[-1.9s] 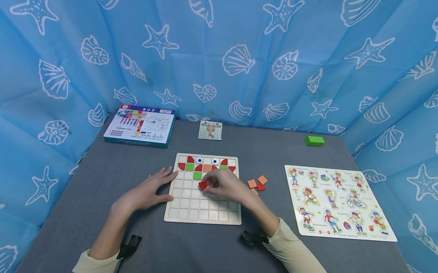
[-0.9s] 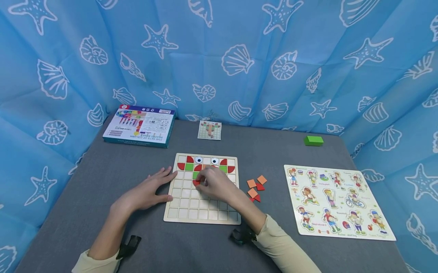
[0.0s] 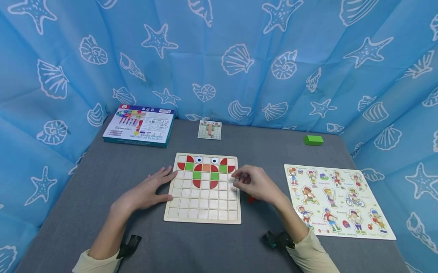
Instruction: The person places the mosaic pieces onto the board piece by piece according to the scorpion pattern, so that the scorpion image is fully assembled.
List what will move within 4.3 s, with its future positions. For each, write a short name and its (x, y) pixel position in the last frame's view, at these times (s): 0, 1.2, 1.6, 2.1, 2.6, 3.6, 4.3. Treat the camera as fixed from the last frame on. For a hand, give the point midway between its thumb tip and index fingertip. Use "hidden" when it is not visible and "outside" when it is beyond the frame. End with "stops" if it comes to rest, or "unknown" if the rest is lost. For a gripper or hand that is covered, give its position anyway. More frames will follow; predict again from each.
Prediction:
orange square tile: hidden (253, 183) (241, 179) (214, 176) (206, 175) stops
right hand: (238, 182) (255, 184) (245, 178) (221, 178) (210, 177) (228, 179) (263, 177)

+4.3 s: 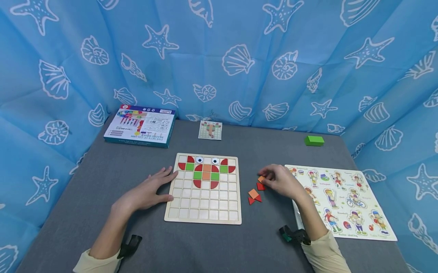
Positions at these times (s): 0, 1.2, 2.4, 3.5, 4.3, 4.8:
orange square tile: (261, 179) (262, 180) (210, 183) (206, 185) stops
right hand: (264, 178) (266, 180) (216, 185) (227, 184) (258, 194) (255, 191)

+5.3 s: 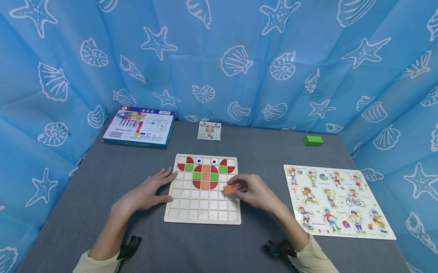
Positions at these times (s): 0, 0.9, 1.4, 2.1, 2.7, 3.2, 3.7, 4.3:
orange square tile: (229, 190) (204, 194) stops
red quarter-circle tile: (259, 187) (259, 187) (259, 187) (256, 186) (259, 186) (247, 192) (222, 203) (205, 205)
right hand: (234, 190) (210, 196) (220, 195) (254, 188) (262, 188) (249, 194) (227, 203) (209, 209)

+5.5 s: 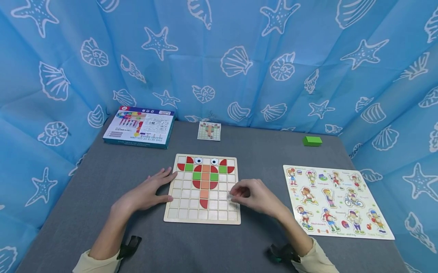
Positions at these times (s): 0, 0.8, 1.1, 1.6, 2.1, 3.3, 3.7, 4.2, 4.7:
red triangle tile: hidden (249, 201) (247, 201) (226, 204) (212, 206) stops
red triangle tile: (258, 199) (258, 199) (258, 199) (258, 199) (258, 199) (256, 200) (255, 199) (236, 205) hidden
right hand: (236, 198) (253, 201) (253, 202) (232, 204) (217, 206) (261, 199) (260, 201) (238, 208) unknown

